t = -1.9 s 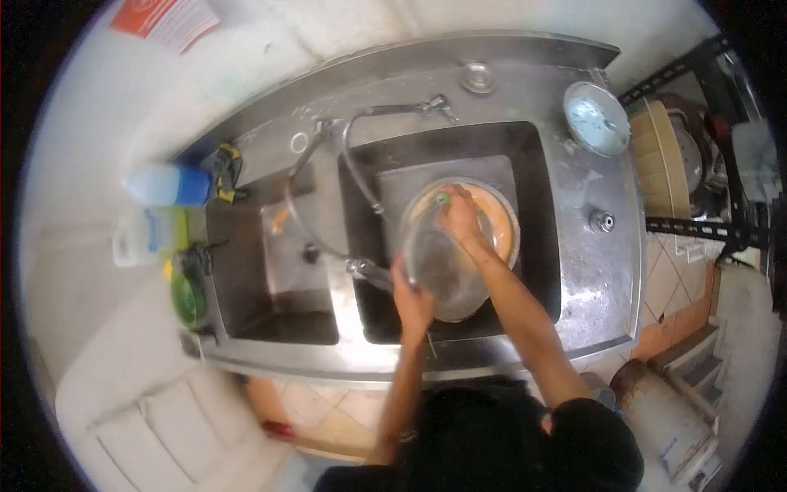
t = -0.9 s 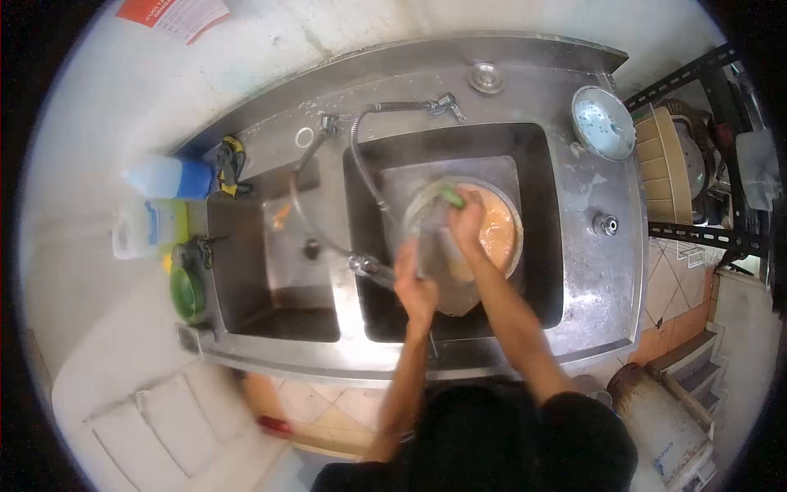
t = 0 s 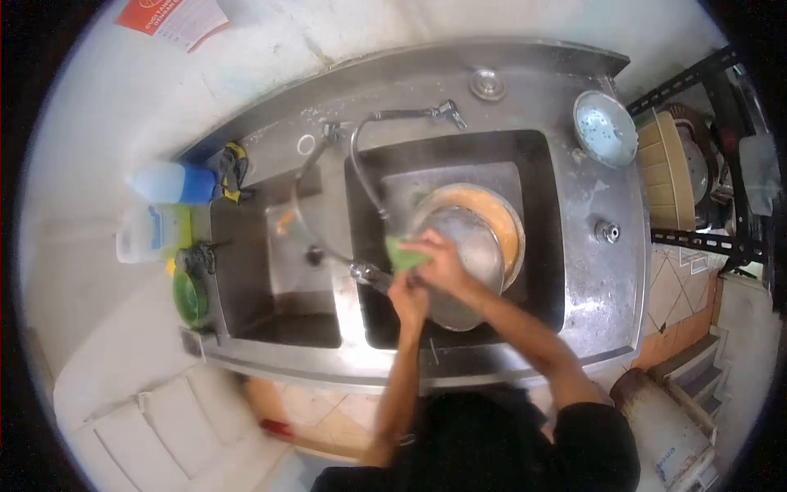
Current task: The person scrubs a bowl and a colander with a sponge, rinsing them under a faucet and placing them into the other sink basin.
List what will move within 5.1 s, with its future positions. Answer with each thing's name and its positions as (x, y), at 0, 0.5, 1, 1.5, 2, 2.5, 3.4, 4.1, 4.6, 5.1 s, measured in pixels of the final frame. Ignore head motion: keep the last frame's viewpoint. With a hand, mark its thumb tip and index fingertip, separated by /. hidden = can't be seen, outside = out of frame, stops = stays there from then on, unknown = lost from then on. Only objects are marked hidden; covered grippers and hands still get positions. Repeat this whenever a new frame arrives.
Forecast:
green and pink scouring sponge: (405, 253) (458, 214) (472, 210) (432, 308) (445, 285) (470, 273) (514, 284) (428, 307) (301, 298) (297, 273)
shallow steel colander: (459, 269) (448, 274) (452, 266) (445, 251) (442, 256) (440, 270) (453, 240) (258, 298) (343, 252) (329, 248)
curved faucet with wide spray head: (296, 200) (296, 200) (296, 200) (296, 200) (296, 200) (296, 200) (296, 200) (296, 200) (285, 234) (295, 219)
left hand: (417, 283)/(411, 250) (414, 294)/(397, 268) (419, 277)/(415, 243) (413, 267)/(419, 229) (413, 277)/(407, 242) (396, 277)/(391, 245) (448, 272)/(475, 262) (269, 344)/(245, 344) (340, 282)/(327, 280) (343, 284)/(341, 281)
right hand: (423, 253)/(407, 236) (462, 219)/(460, 205) (468, 220)/(474, 200) (433, 287)/(428, 278) (452, 285)/(455, 274) (484, 272)/(471, 265) (512, 290)/(509, 277) (431, 311)/(413, 275) (304, 296)/(284, 271) (291, 270)/(281, 245)

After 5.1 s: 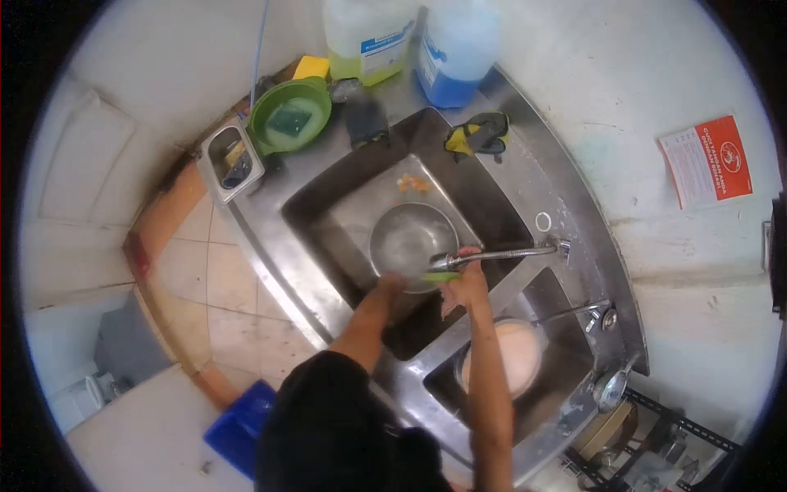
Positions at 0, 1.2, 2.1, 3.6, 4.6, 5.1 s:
green and pink scouring sponge: (444, 280) (477, 305) (511, 418) (516, 437) (516, 431) (532, 416)
shallow steel colander: (413, 246) (400, 257) stops
curved faucet with wide spray head: (496, 255) (504, 269) (530, 242) stops
left hand: (406, 291)/(402, 283) (425, 237)/(428, 235) (488, 290)/(477, 280) (502, 346)/(505, 335) (517, 353)/(517, 345) (497, 358)/(487, 350)
right hand: (442, 270)/(461, 248) (478, 310)/(485, 294) (510, 418)/(518, 413) (514, 437)/(522, 432) (515, 430)/(523, 426) (533, 418)/(541, 407)

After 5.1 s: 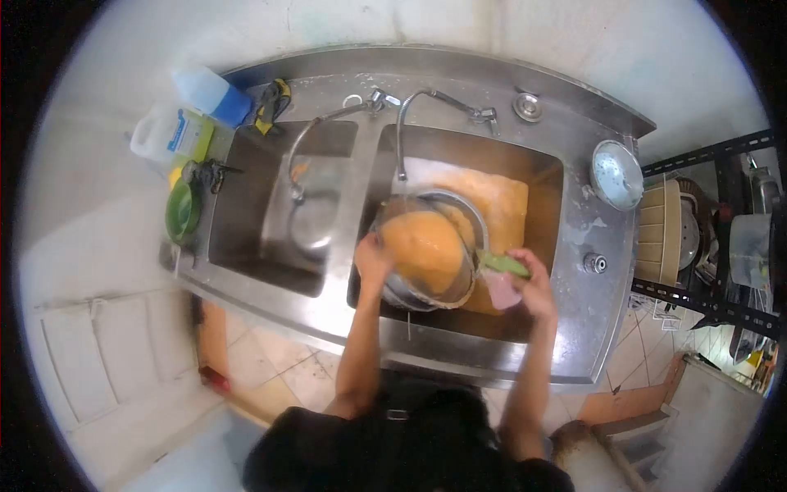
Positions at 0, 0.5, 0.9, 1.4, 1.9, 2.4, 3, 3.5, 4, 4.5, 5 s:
green and pink scouring sponge: (502, 272) (479, 255) (478, 294) (462, 283) (472, 304) (510, 301) (491, 283) (505, 301) (505, 308) (505, 308) (503, 295)
deep steel bowl: (424, 251) (422, 242) (443, 253) (445, 245) (434, 205) (436, 229) (431, 240) stops
flexible faucet with narrow nozzle: (411, 97) (411, 97) (411, 97) (411, 97) (411, 97) (411, 97) (411, 97) (431, 122) (419, 109) stops
left hand: (395, 237)/(382, 238) (423, 267)/(413, 242) (440, 229)/(426, 230) (440, 213)/(427, 219) (416, 172)/(403, 182) (433, 253)/(421, 250) (408, 189)/(378, 168) (431, 181)/(424, 197) (408, 181)/(406, 183) (394, 240)/(385, 222) (390, 259)/(396, 251)
right hand: (505, 274)/(507, 254) (489, 260)/(481, 249) (487, 293)/(490, 257) (469, 272)/(459, 237) (472, 286)/(474, 284) (513, 297)/(512, 278) (496, 291)/(492, 281) (509, 310)/(507, 292) (512, 313)/(511, 295) (512, 317)/(513, 297) (505, 300)/(504, 283)

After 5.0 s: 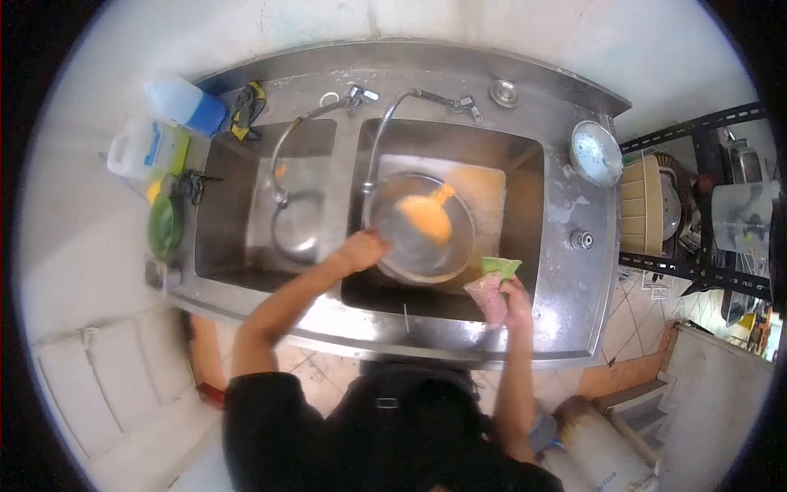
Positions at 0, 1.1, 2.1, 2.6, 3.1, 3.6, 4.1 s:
green and pink scouring sponge: (496, 278) (513, 304) (516, 309) (552, 295) (597, 142) (622, 134) (454, 159)
deep steel bowl: (419, 229) (426, 257) (452, 248) (481, 242) (419, 222) (428, 223) (473, 219)
left hand: (380, 254)/(384, 245) (430, 290)/(410, 270) (418, 256)/(400, 237) (469, 239)/(449, 233) (384, 255)/(383, 226) (387, 232)/(380, 219) (434, 224)/(446, 189)
right hand: (498, 283)/(495, 267) (517, 314)/(514, 292) (524, 318)/(519, 304) (551, 310)/(547, 294) (600, 152)/(602, 149) (620, 148)/(625, 142) (458, 181)/(457, 166)

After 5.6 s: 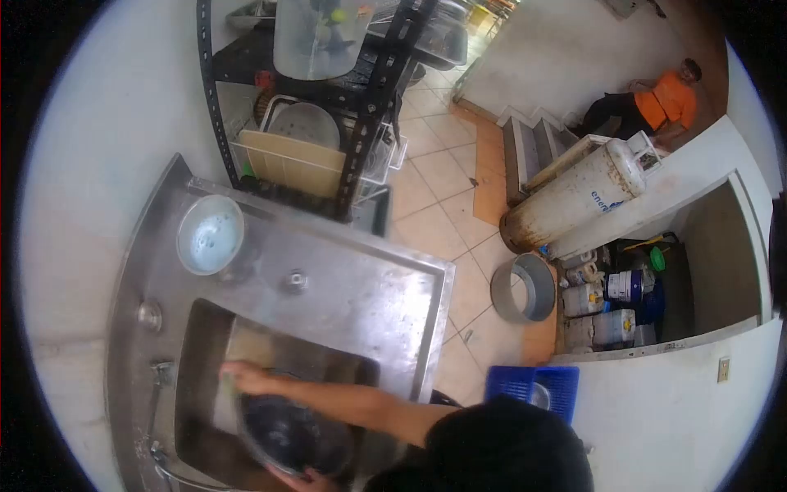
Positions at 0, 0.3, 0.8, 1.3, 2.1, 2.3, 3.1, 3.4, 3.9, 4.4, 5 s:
green and pink scouring sponge: (228, 379) (237, 459) (247, 390) (229, 444) (254, 377) (242, 389) (236, 451) (229, 439) (232, 456) (218, 428) (228, 417)
deep steel bowl: (290, 430) (295, 441) (301, 438) (280, 426) (282, 436) (280, 441) (275, 431) (276, 431) (270, 431) (280, 435) (281, 434)
left hand: (305, 464)/(263, 463) (256, 458)/(243, 449) (275, 458)/(264, 450) (274, 459)/(264, 452) (310, 475)/(298, 473) (275, 475)/(269, 476) (264, 460)/(256, 456) (264, 462)/(255, 458) (264, 459)/(253, 455) (265, 462)/(251, 454) (269, 466)/(258, 458)
right hand: (233, 377)/(221, 371) (251, 464)/(244, 464) (247, 388)/(238, 379) (226, 436)/(223, 438) (256, 371)/(251, 368) (243, 382)/(238, 380) (233, 443)/(228, 446) (226, 430)/(222, 433) (228, 447)/(229, 450) (218, 446)/(218, 449) (225, 412)/(223, 414)

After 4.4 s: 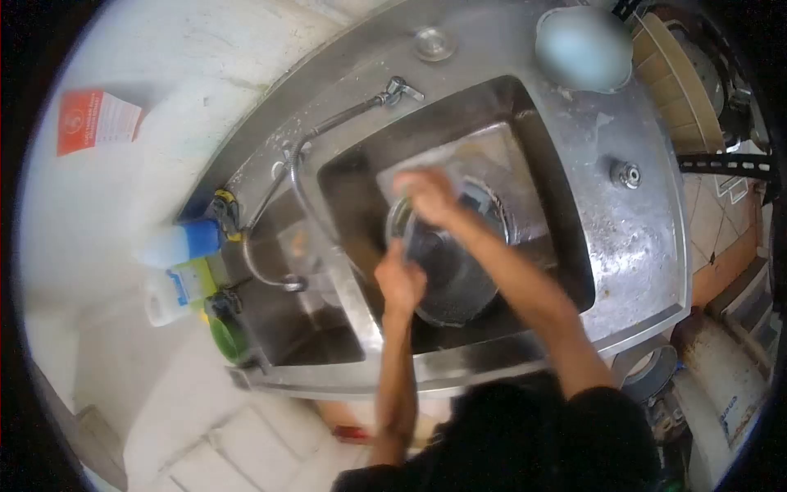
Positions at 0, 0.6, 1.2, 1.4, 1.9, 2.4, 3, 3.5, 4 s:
green and pink scouring sponge: (407, 192) (429, 193) (476, 176) (425, 171) (500, 189) (498, 225) (444, 318) (466, 291) (470, 260)
deep steel bowl: (454, 256) (457, 257) (455, 256) (463, 245) (472, 253) (469, 254) (453, 262) (446, 259) (440, 251)
left hand: (407, 260)/(404, 241) (408, 267)/(408, 252) (412, 283)/(407, 274) (419, 278)/(413, 267) (432, 285)/(426, 274) (430, 272)/(422, 253) (409, 279)/(403, 264) (406, 268)/(397, 251) (404, 274)/(398, 266)
right hand: (385, 207)/(379, 207) (432, 187)/(426, 186) (479, 171)/(475, 168) (430, 172)/(425, 164) (503, 180)/(505, 171) (503, 227)/(503, 208) (443, 310)/(442, 288) (467, 282)/(457, 277) (472, 251)/(463, 248)

